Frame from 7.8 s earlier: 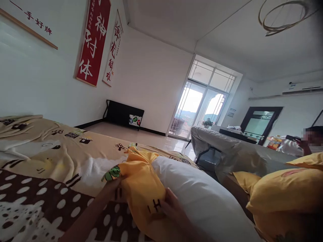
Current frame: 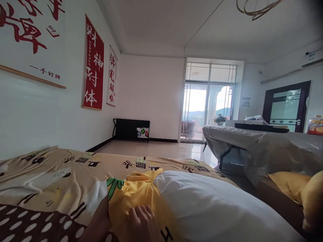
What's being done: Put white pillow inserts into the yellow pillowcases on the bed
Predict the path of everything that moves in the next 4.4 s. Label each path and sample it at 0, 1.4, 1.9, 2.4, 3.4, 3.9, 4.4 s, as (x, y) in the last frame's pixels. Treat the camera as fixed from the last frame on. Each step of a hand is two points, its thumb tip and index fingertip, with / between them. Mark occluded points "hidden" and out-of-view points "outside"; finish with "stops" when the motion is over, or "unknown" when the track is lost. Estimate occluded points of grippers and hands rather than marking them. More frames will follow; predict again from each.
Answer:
yellow pillowcase with fruit print: (137, 198) (144, 193) (139, 197) (143, 196) (138, 203) (138, 200) (148, 195)
left hand: (123, 189)/(126, 187) (138, 198)/(138, 206) unknown
right hand: (132, 215)/(130, 220) (145, 196)/(149, 203) (144, 196)/(147, 201) (138, 200)/(137, 208) (130, 226)/(127, 236) (140, 209)/(140, 220) (136, 201)/(133, 211)

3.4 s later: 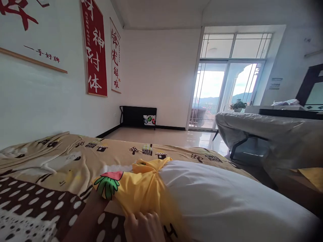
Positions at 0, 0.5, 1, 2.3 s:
yellow pillowcase with fruit print: (142, 194) (141, 196) (152, 191) (146, 190)
right hand: (133, 217)/(131, 227) (142, 207)/(143, 218) (137, 199)/(135, 208) (135, 198)/(133, 206)

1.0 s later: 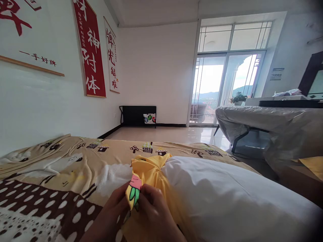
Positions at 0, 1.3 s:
left hand: (133, 191)/(136, 188) (135, 193)/(132, 197)

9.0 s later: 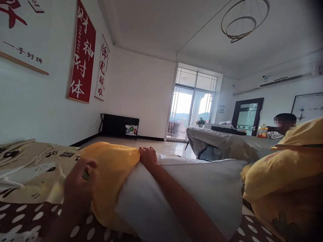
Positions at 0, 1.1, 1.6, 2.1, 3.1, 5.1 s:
yellow pillowcase with fruit print: (111, 176) (114, 181) (110, 176) (127, 170) (135, 168) (133, 172)
white pillow insert: (184, 196) (233, 214) (222, 208) (207, 197) (215, 201) (184, 167)
left hand: (92, 170)/(95, 164) (158, 163)/(159, 162) (166, 159)/(163, 157) (174, 161)/(175, 157) (174, 171)/(175, 169) (84, 161)/(84, 165)
right hand: (140, 153)/(140, 155) (167, 177)/(161, 175) (160, 199)/(156, 189) (172, 172)/(166, 166) (160, 175)/(156, 167) (166, 143)/(165, 146)

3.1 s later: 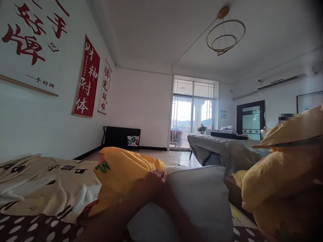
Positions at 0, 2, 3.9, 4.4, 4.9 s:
yellow pillowcase with fruit print: (124, 176) (118, 178) (103, 186) (108, 187) (114, 185)
white pillow insert: (189, 203) (151, 168) (147, 170) stops
left hand: (161, 178)/(162, 176) (75, 169)/(76, 172) unknown
right hand: (147, 182)/(145, 175) (152, 151)/(153, 154) (97, 171)/(92, 174) (84, 194)/(89, 196) (116, 168)/(116, 173)

